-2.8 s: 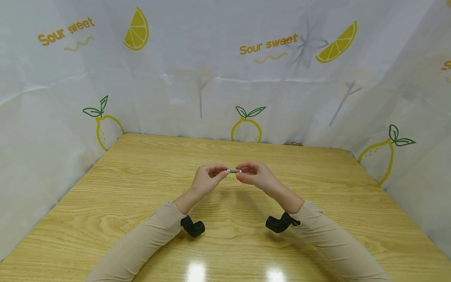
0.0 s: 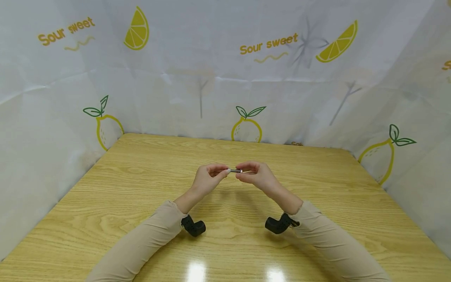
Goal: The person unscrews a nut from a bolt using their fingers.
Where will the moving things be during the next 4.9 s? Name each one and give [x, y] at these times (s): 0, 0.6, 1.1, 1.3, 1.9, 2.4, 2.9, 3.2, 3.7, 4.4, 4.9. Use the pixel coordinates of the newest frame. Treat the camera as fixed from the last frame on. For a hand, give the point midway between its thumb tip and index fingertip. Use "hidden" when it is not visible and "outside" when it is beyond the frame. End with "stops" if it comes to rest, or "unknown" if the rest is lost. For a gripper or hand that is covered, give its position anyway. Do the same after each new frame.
metal bolt: [233, 171] [233, 171] [233, 171] [233, 171] [231, 173] [230, 176] stops
small metal nut: [241, 171] [241, 171] [240, 171] [242, 172] [248, 177] [253, 183] [257, 185] stops
right hand: [242, 172] [243, 172] [243, 172] [244, 173] [251, 178] [257, 184] [260, 188] [260, 189] [261, 189] stops

